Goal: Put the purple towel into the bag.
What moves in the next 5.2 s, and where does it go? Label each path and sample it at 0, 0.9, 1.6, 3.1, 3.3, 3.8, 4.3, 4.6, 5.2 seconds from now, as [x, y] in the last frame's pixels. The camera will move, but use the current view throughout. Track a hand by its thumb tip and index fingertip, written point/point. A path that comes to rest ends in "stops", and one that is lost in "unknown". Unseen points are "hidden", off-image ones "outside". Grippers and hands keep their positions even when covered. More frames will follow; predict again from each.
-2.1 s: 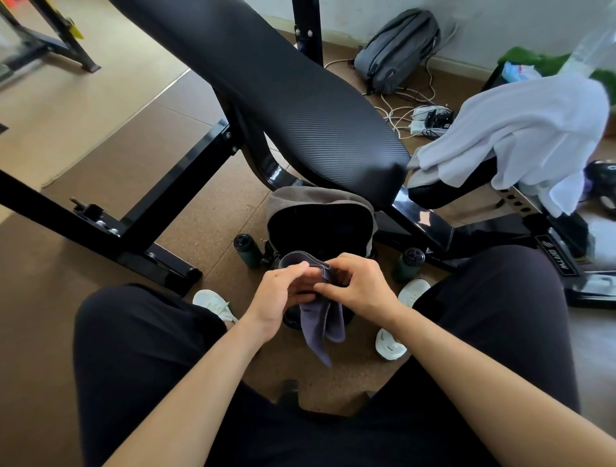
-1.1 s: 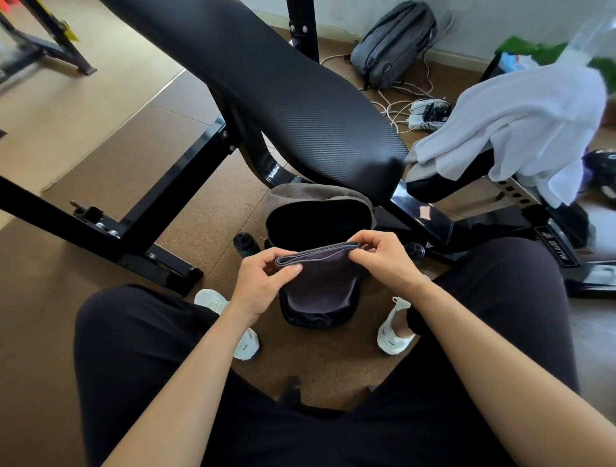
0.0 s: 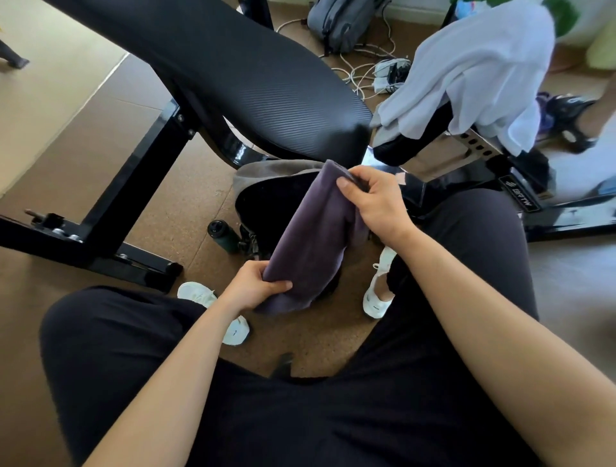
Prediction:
purple towel: [311, 243] [288, 239] [296, 269] [286, 247] [292, 247] [305, 245] [295, 251] [284, 243] [300, 213]
left hand: [293, 282]/[291, 276] [210, 234]/[218, 245] [280, 247]/[285, 244] [281, 252]/[252, 236] [283, 256]/[260, 232] [313, 270]/[304, 236] [305, 262]/[296, 226] [295, 257]/[286, 224] [294, 229]/[306, 212]
right hand: [342, 181]/[341, 189] [354, 192]/[365, 205] [281, 248]/[290, 249] [297, 229]/[297, 227] [297, 227]/[297, 227] [298, 229]/[296, 230] [296, 225]/[290, 239] [319, 202]/[315, 182] [315, 171]/[311, 166]

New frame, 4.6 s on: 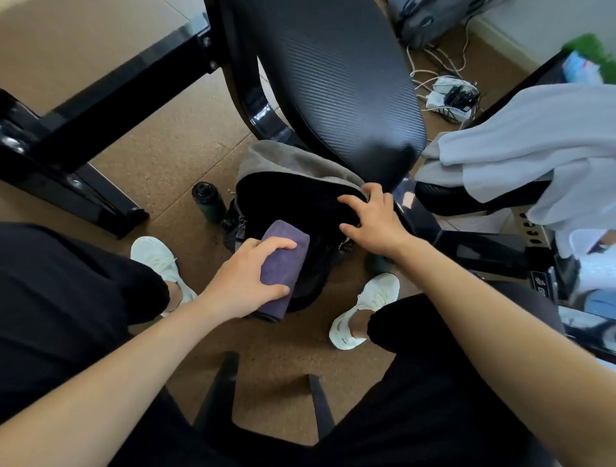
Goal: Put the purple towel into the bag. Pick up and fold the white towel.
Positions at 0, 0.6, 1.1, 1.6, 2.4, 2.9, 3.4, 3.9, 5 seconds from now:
purple towel: [283, 265] [305, 214] hidden hidden hidden hidden hidden hidden hidden
white towel: [539, 130] [539, 130] [539, 130] [539, 130] [537, 128] [510, 110] [451, 106] [405, 147] [313, 231]
left hand: [289, 287]/[293, 242] [292, 230]/[312, 215] [298, 246]/[303, 230] [320, 239]/[323, 229] [542, 156]/[550, 129] [524, 63]/[525, 86] [392, 79]/[384, 91] [402, 152]/[386, 167] [383, 237]/[369, 227]
right hand: [339, 225]/[342, 197] [345, 182]/[343, 174] [344, 183]/[342, 171] [356, 199]/[358, 171] [595, 187]/outside [599, 194]/outside [592, 201]/outside [582, 198]/outside [455, 234]/[469, 217]

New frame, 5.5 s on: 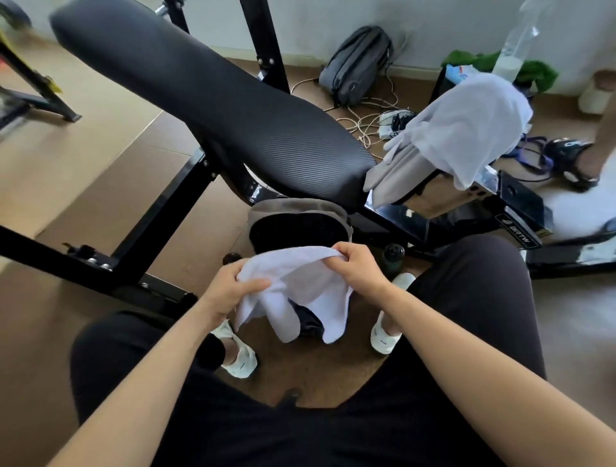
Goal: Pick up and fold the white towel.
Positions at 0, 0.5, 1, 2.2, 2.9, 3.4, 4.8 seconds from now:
white towel: [296, 282] [329, 311] [317, 308] [289, 281] [302, 272] [301, 301] [293, 308]
left hand: [273, 283]/[270, 274] [299, 295]/[290, 281] [283, 282]/[287, 281] [213, 279]/[217, 286] [222, 276]/[221, 281] [279, 278]/[286, 281] [284, 280]/[290, 274]
right hand: [323, 258]/[335, 268] [293, 289]/[310, 294] [293, 277]/[318, 284] [336, 273]/[364, 266] [356, 235]/[364, 242] [307, 277]/[313, 277] [286, 291]/[290, 291]

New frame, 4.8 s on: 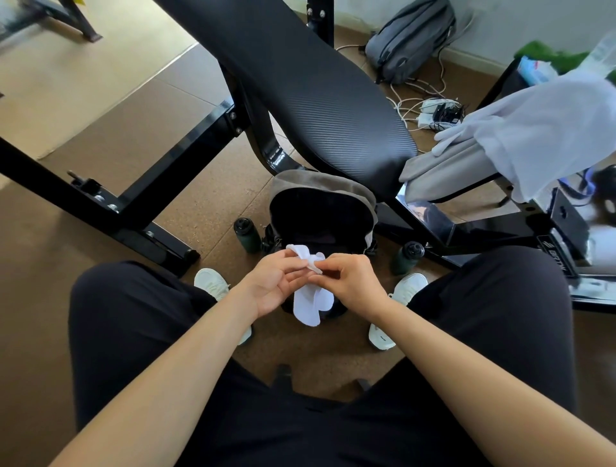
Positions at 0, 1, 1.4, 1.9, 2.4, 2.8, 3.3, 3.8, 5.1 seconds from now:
white towel: [310, 292] [324, 284] [326, 280] [351, 277] [367, 280] [367, 282] [375, 276] [377, 271] [296, 244]
left hand: [308, 262]/[314, 256] [334, 278]/[331, 258] [327, 266]/[328, 259] [312, 267]/[312, 260] [345, 272]/[338, 258] [345, 274]/[345, 266] [354, 271]/[355, 259] [342, 279]/[339, 287] [232, 217]/[240, 216]
right hand: [309, 274]/[312, 275] [335, 261]/[329, 255] [338, 246]/[338, 246] [350, 228]/[352, 233] [354, 228]/[356, 232] [360, 243]/[359, 245] [374, 241]/[370, 243] [385, 229]/[386, 230] [370, 230]/[366, 230]

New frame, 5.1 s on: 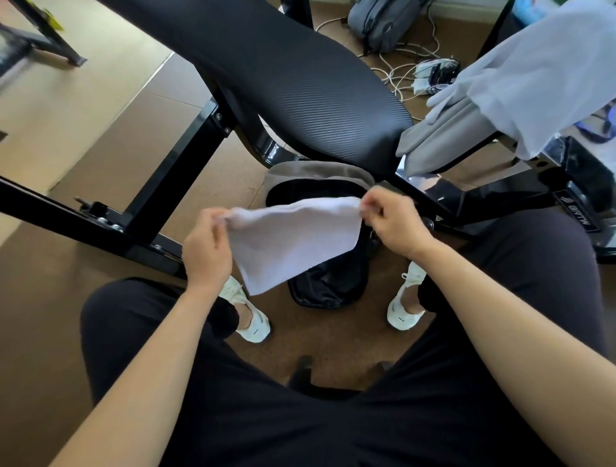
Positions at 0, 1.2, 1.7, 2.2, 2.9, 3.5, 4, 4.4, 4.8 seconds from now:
white towel: [292, 239] [321, 263] [319, 260] [329, 268] [312, 264] [329, 256] [350, 219] [322, 232] [324, 250]
left hand: [223, 221]/[231, 219] [280, 241]/[282, 245] [305, 243]/[318, 253] [283, 243]/[284, 222] [308, 253]/[308, 246] [321, 273]/[319, 262] [290, 238]/[291, 235] [246, 221]/[250, 237] [271, 233]/[269, 239]
right hand: [366, 213]/[362, 214] [351, 222]/[350, 225] [310, 268]/[316, 242] [325, 256]/[324, 247] [334, 260]/[330, 248] [335, 219]/[339, 222] [417, 169]/[413, 187] [384, 194]/[398, 209] [367, 212]/[383, 226]

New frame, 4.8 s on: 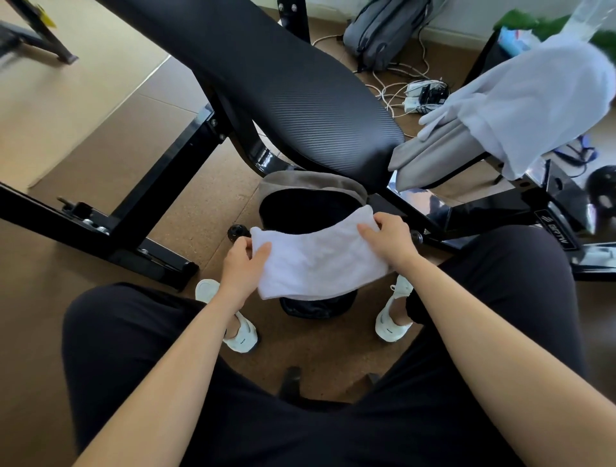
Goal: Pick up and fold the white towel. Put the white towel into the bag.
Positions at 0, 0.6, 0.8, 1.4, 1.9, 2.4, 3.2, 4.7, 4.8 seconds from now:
white towel: [318, 260] [327, 272] [326, 277] [317, 248] [322, 259] [328, 259] [323, 265] [309, 225] [308, 227]
left hand: [266, 241]/[262, 248] [311, 271]/[315, 249] [311, 281]/[326, 252] [308, 253]/[301, 239] [315, 271]/[293, 229] [318, 284]/[310, 231] [335, 270]/[323, 226] [325, 248]/[323, 230] [327, 250]/[317, 225]
right hand: [361, 224]/[376, 238] [309, 247]/[329, 253] [316, 256]/[337, 256] [335, 230]/[331, 229] [333, 235]/[340, 243] [332, 227]/[325, 237] [325, 232]/[323, 250] [340, 189]/[331, 179] [340, 189]/[331, 178]

